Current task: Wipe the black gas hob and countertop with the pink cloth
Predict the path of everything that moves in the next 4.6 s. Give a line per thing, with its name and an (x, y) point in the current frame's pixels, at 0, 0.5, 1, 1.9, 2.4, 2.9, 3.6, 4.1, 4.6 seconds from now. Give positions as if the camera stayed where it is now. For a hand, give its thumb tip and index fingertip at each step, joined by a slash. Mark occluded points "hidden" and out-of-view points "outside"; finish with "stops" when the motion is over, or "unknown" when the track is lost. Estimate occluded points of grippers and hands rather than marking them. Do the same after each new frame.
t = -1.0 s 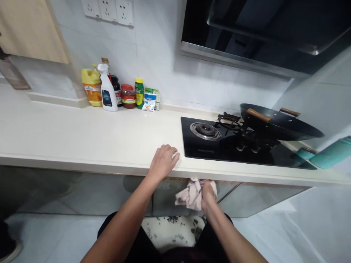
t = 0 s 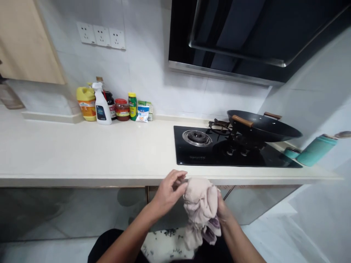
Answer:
pink cloth with purple stripe: (201, 206) (179, 193) (181, 182) (182, 195) (197, 177) (199, 176) (180, 175) (184, 168) (169, 140)
left hand: (184, 183)/(186, 175) (175, 190)/(178, 188) (181, 187)/(168, 171) (190, 151)/(191, 155) (178, 175)/(177, 172) (157, 167)/(158, 170) (139, 146)/(133, 149) (137, 139)/(130, 146) unknown
right hand: (210, 185)/(197, 190) (188, 173)/(189, 173) (179, 153)/(181, 155) (192, 156)/(188, 148) (209, 131)/(209, 137) (232, 126)/(231, 137) (243, 135)/(242, 141) (253, 137)/(248, 141) (219, 91)/(222, 97)

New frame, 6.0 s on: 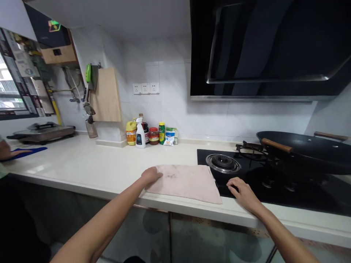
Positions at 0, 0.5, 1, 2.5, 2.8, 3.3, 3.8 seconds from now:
pink cloth with purple stripe: (184, 183) (166, 169) (168, 166) (177, 182) (181, 189) (187, 160) (156, 155)
left hand: (164, 173)/(159, 173) (151, 143)/(153, 145) (174, 139)/(174, 140) (190, 181)/(189, 171) (196, 186)/(196, 173) (196, 154)/(194, 153) (162, 151)/(162, 149)

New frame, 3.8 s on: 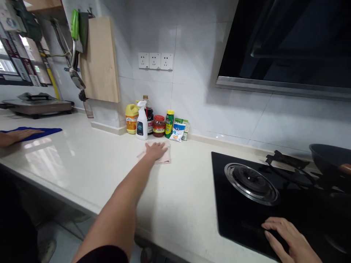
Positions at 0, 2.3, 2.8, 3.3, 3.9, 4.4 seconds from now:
pink cloth with purple stripe: (158, 153) (94, 209) (131, 234) outside outside outside
left hand: (167, 148)/(166, 144) (119, 198)/(117, 192) unknown
right hand: (267, 236)/(263, 226) (269, 237)/(261, 227) (275, 245)/(266, 234) outside/(172, 252) outside/(176, 249) outside

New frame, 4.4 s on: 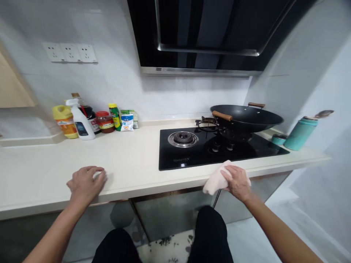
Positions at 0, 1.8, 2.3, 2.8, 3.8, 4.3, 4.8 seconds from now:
pink cloth with purple stripe: (222, 178) (268, 163) (257, 162) (245, 161) hidden hidden (171, 131)
right hand: (221, 183)/(220, 172) (270, 161)/(270, 158) unknown

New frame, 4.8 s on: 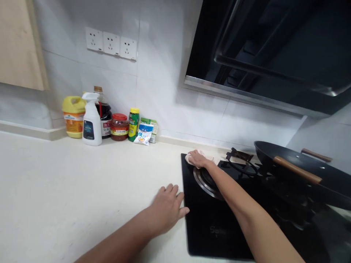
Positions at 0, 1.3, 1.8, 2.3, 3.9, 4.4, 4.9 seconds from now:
pink cloth with purple stripe: (197, 159) (243, 196) (210, 176) (186, 161) (306, 256) (328, 226) (286, 204)
left hand: (188, 208)/(182, 199) (175, 199)/(178, 196) (176, 200)/(176, 200) (176, 199)/(176, 200) (173, 192)/(174, 186) stops
right hand: (190, 158)/(188, 155) (237, 193)/(240, 193) unknown

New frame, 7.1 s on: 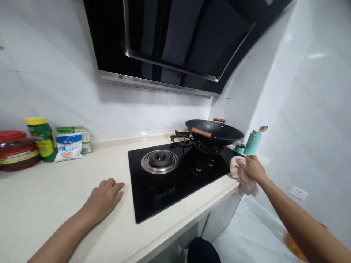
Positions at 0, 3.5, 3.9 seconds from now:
pink cloth with purple stripe: (243, 175) (147, 151) (134, 166)
left hand: (121, 190)/(123, 186) (120, 194)/(124, 192) (114, 186)/(117, 187)
right hand: (239, 161)/(242, 164) (145, 154)/(145, 150) (126, 172)/(129, 171)

